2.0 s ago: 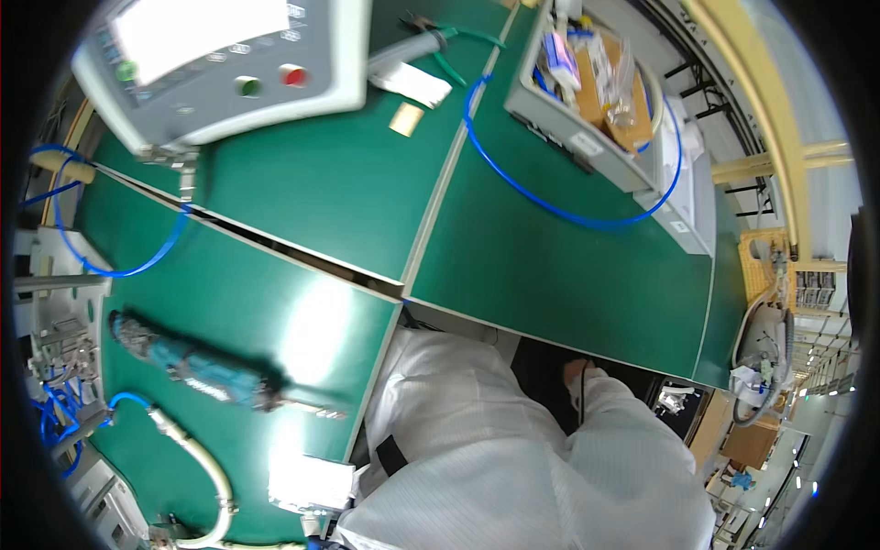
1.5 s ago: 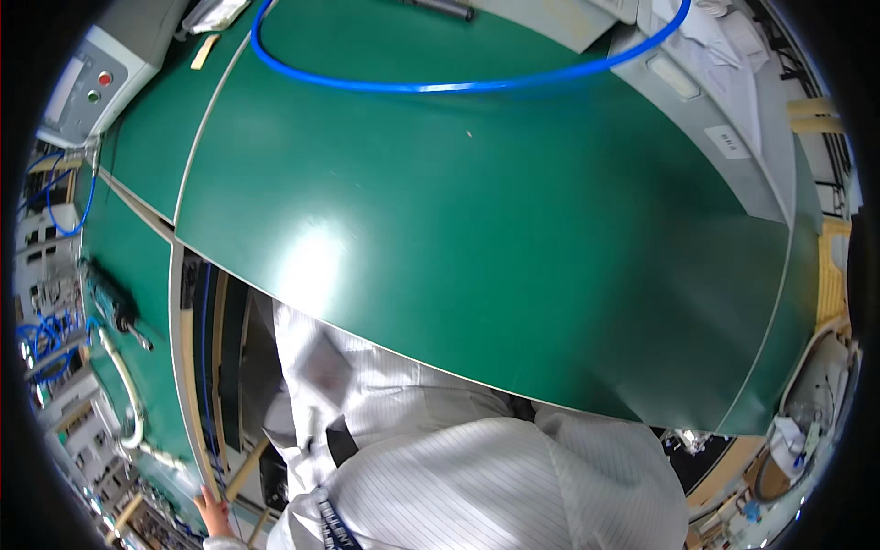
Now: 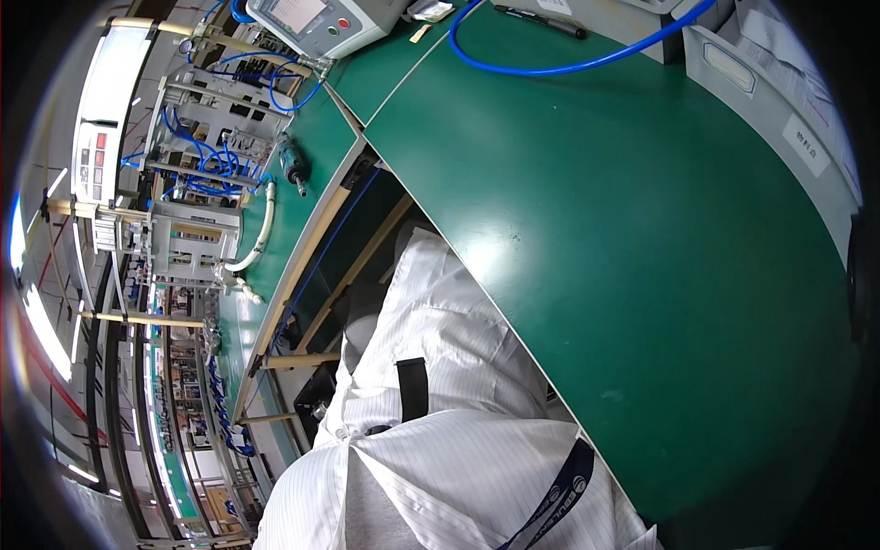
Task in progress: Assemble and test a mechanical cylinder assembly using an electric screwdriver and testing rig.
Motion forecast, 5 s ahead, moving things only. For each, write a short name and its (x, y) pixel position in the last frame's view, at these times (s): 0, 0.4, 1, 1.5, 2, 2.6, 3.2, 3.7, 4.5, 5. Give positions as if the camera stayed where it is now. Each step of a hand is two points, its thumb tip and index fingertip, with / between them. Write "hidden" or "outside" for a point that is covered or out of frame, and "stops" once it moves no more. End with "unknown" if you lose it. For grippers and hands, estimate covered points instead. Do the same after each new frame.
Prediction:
black coiled grounding cord: hidden hidden (409, 316) (420, 299) (468, 307) (467, 319) (459, 321) hidden hidden hidden
left hand: (336, 454)/(334, 450) (300, 385)/(306, 383) (407, 301)/(430, 302) (386, 261)/(394, 278) (402, 267)/(402, 284) (407, 271)/(416, 287) (410, 281)/(428, 297) (412, 273)/(431, 285) (406, 275)/(422, 289) (407, 277)/(422, 288)
right hand: (580, 351)/(582, 357) (582, 311)/(585, 313) (420, 348)/(426, 354) (484, 339)/(492, 326) (566, 384)/(574, 381) (560, 402)/(574, 400) (592, 340)/(572, 333) (635, 425)/(643, 425) (653, 453)/(654, 458) (651, 455)/(639, 452)

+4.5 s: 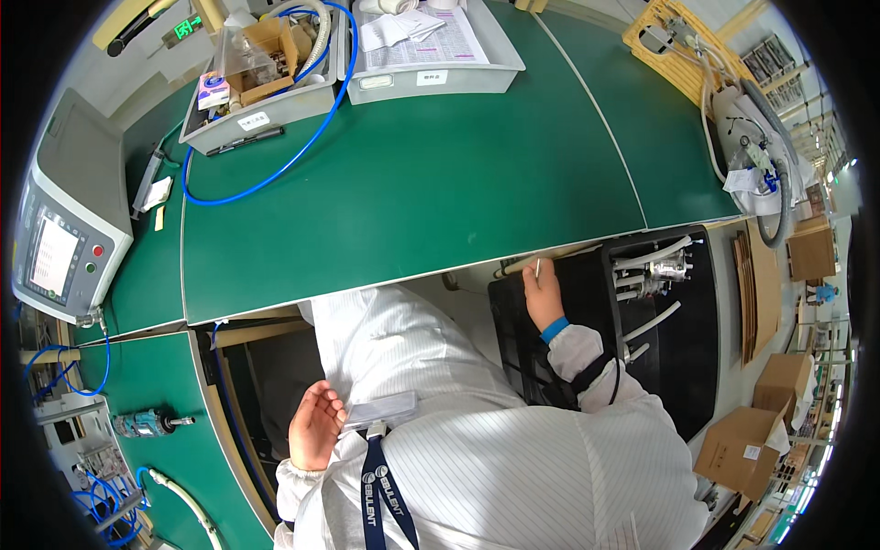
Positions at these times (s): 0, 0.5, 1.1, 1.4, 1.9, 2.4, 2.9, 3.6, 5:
right hand: (526, 267)/(530, 269) (526, 268)/(521, 278) (563, 262)/(547, 270) (569, 262)/(556, 270) (563, 260)/(555, 274) (550, 268)/(556, 267) (562, 263)/(555, 269) (576, 258)/(564, 271) (456, 347)/(455, 336)

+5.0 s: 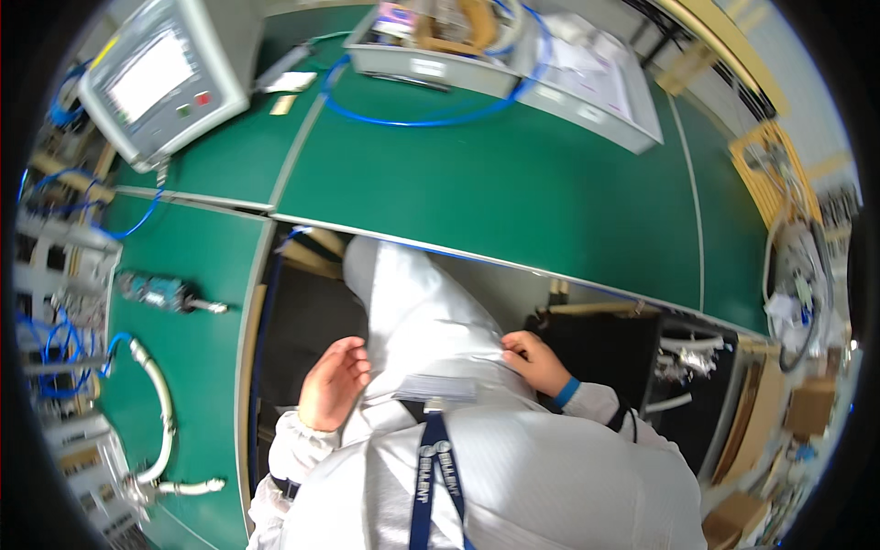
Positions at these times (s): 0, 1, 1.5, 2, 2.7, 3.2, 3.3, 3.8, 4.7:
teal electric screwdriver: (159, 291) (159, 291) (157, 291) (121, 309) hidden hidden (41, 381) stops
steel cylinder with two white hoses: (139, 489) (139, 489) (139, 489) (139, 489) (160, 474) stops
left hand: (337, 349)/(355, 344) (154, 477)/(154, 456) (155, 487)/(154, 468) (198, 498)/(180, 496) (175, 379)/(165, 370) (174, 368)/(165, 360) (174, 370)/(165, 361) (169, 377)/(160, 362) (169, 376)/(160, 361)
right hand: (503, 354)/(503, 344) (224, 270)/(208, 249) (178, 302)/(170, 253) (128, 285)/(134, 299) (41, 373)/(38, 332) (61, 374)/(61, 339) (62, 374)/(63, 338) (66, 378)/(63, 343) (64, 371)/(70, 349)

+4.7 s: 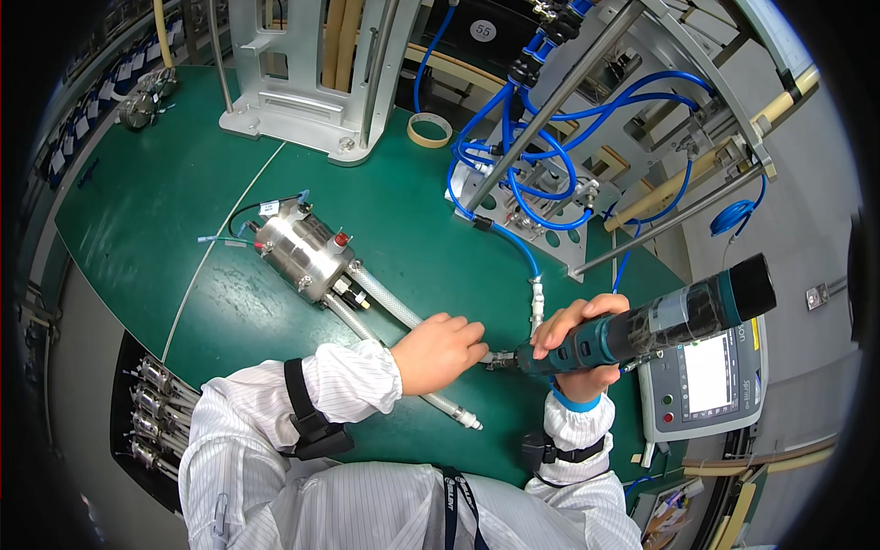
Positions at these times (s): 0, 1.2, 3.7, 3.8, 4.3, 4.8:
teal electric screwdriver: (635, 330) (632, 307) (629, 322) (632, 325) (636, 329) (491, 355)
steel cylinder with two white hoses: (303, 252) (301, 251) hidden (305, 252) (314, 243) (324, 246)
short white hose with plug: (448, 408) (448, 408) (448, 408) (448, 408) (448, 408) (427, 407)
right hand: (615, 381)/(589, 306) (633, 350)/(597, 287) (647, 360)/(576, 304) (647, 363)/(576, 306) (648, 366)/(592, 300) (560, 385)/(455, 296)

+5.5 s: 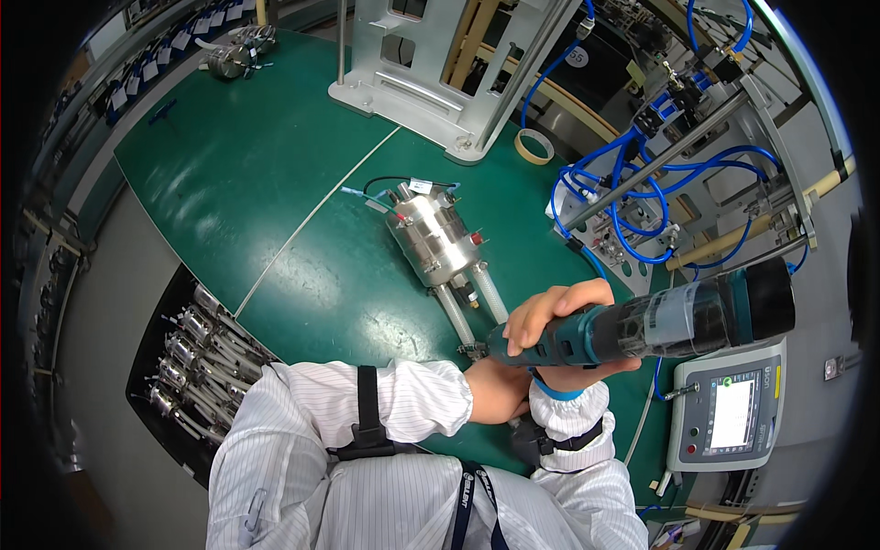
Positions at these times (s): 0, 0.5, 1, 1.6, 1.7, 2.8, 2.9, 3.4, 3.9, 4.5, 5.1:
teal electric screwdriver: (635, 327) (630, 303) (631, 303) (630, 305) (632, 311) (729, 360) (707, 341) (630, 367) (639, 371) stops
white test hose on blue air line: (605, 345) (605, 345) (605, 345) (605, 345) (605, 345) (605, 345) (605, 345) (605, 345) (603, 354) (626, 355) (598, 379)
left hand: (525, 405)/(523, 390) (520, 406)/(518, 394) (523, 405)/(521, 392) (521, 405)/(520, 391) (521, 406)/(522, 393) (522, 406)/(549, 363) (522, 400)/(550, 359) (534, 366)/(549, 335) (542, 359)/(542, 346) stops
right hand: (651, 360)/(565, 299) (650, 346)/(561, 288) (647, 345)/(561, 287) (643, 348)/(559, 292) (645, 355)/(557, 293) (732, 392)/(696, 335) (700, 375)/(683, 350) (630, 364)/(635, 367) (577, 340)/(576, 341) (604, 348)/(597, 344) (552, 369)/(564, 362)

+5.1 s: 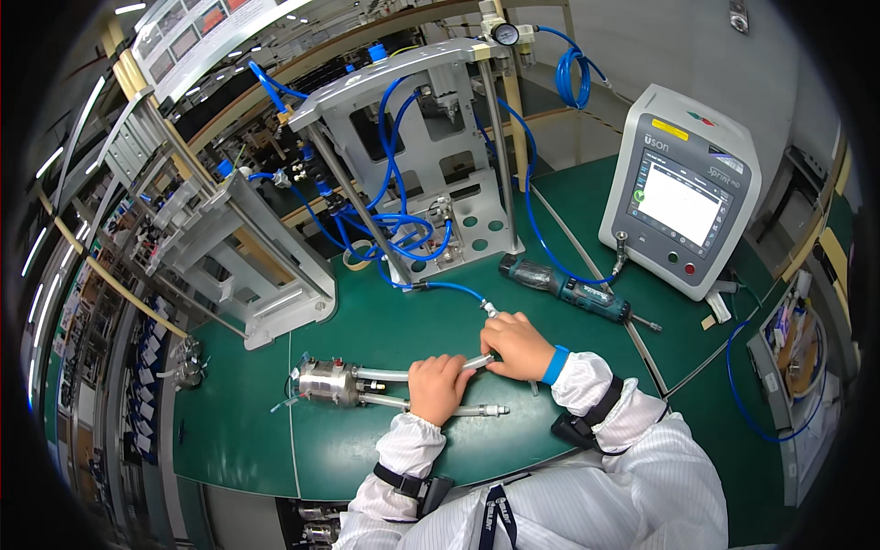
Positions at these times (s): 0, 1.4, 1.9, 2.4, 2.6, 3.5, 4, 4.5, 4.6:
steel cylinder with two white hoses: (330, 382) hidden (348, 382) (332, 385) (352, 386) (352, 387) (339, 398) (321, 427) (324, 424)
short white hose with plug: (476, 411) (454, 412) (485, 426) (526, 366) (538, 328) (534, 341) stops
right hand: (488, 367)/(489, 355) (429, 411)/(442, 402) (443, 417)/(458, 424) (508, 374)/(524, 369) (519, 307)/(529, 290) (485, 372)/(465, 341) (496, 386)/(493, 375) (475, 491)/(457, 471) (479, 491)/(461, 471)

